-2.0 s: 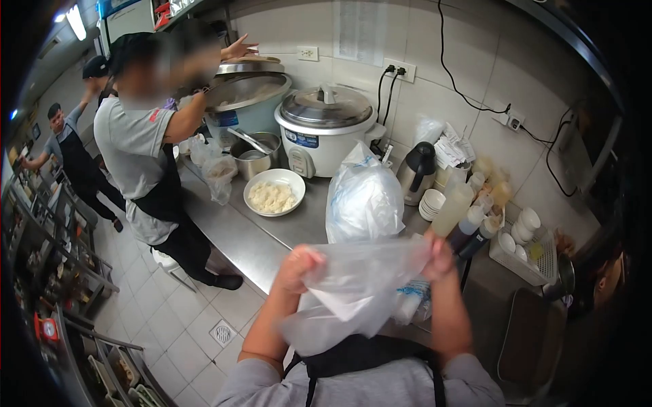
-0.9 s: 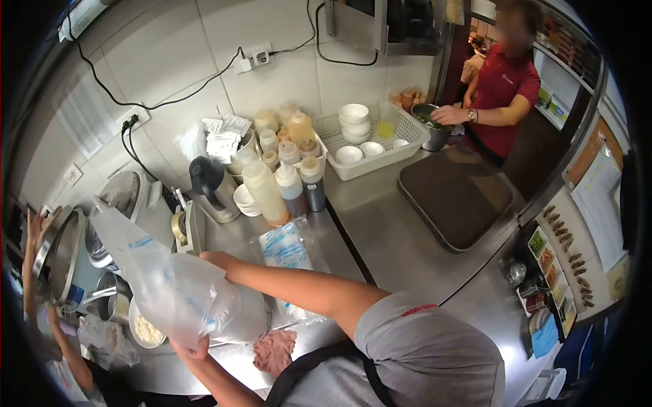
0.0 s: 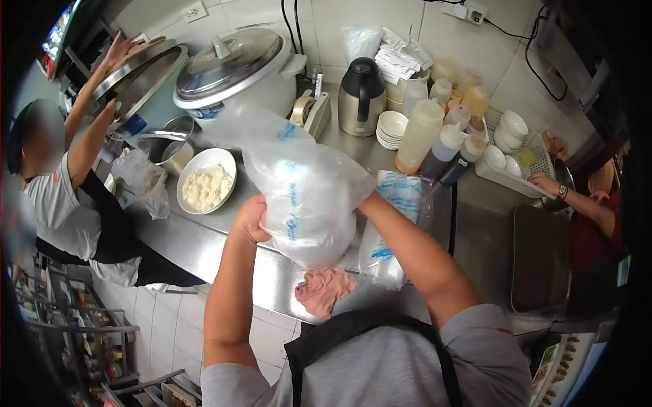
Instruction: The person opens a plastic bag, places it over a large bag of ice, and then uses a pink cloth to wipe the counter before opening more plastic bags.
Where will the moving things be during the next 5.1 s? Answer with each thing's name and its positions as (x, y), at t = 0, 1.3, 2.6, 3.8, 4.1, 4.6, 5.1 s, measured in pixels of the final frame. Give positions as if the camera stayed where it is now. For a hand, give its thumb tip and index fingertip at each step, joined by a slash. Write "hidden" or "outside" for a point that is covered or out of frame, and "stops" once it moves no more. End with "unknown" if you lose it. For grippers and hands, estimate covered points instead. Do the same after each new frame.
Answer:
clear plastic bag with blue print: (297, 183) (305, 187) (315, 199) (311, 206) (294, 209) (291, 201) (288, 201)
large filled white bag of ice: (311, 216) (311, 216) (328, 204) (319, 214) (305, 212) (302, 207) (294, 206)
left hand: (278, 194)/(293, 193) (284, 228)/(291, 221) (280, 188)/(295, 188) (292, 209)/(287, 202) (239, 214)/(243, 196) (313, 250)/(287, 215) (326, 304)/(322, 289)
right hand: (326, 172)/(321, 170) (354, 202)/(340, 206) (333, 174)/(328, 179) (342, 198)/(341, 189) (374, 191)/(367, 159) (335, 223)/(325, 206) (335, 299)/(329, 290)

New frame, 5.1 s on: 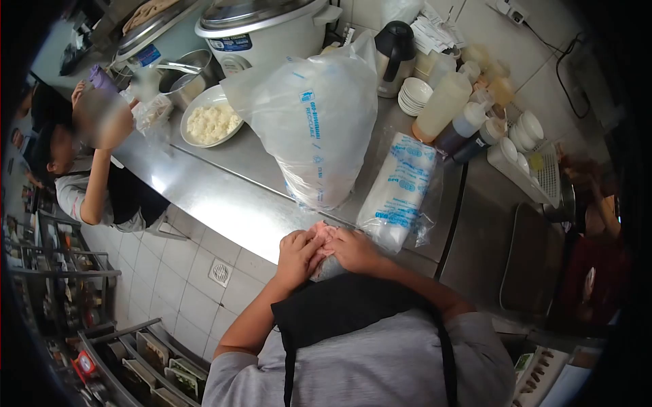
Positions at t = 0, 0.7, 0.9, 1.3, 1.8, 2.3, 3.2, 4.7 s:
pink cloth: (322, 242) (258, 324) stops
clear plastic bag: hidden hidden hidden (373, 250) (236, 210) (269, 235) (275, 242) (224, 237)
left hand: (324, 257)/(322, 240) (378, 262)/(387, 245) (378, 258)/(387, 240) (363, 241)/(366, 228) (186, 224)/(205, 204) (226, 225)/(237, 213) (236, 230)/(252, 219) (205, 271)/(197, 231)
right hand: (334, 253)/(329, 243) (390, 241)/(389, 238) (391, 246)/(394, 244) (364, 273)/(380, 247) (339, 260)/(333, 240) (311, 244)/(319, 204) (298, 243)/(291, 215) (297, 258)/(303, 253)

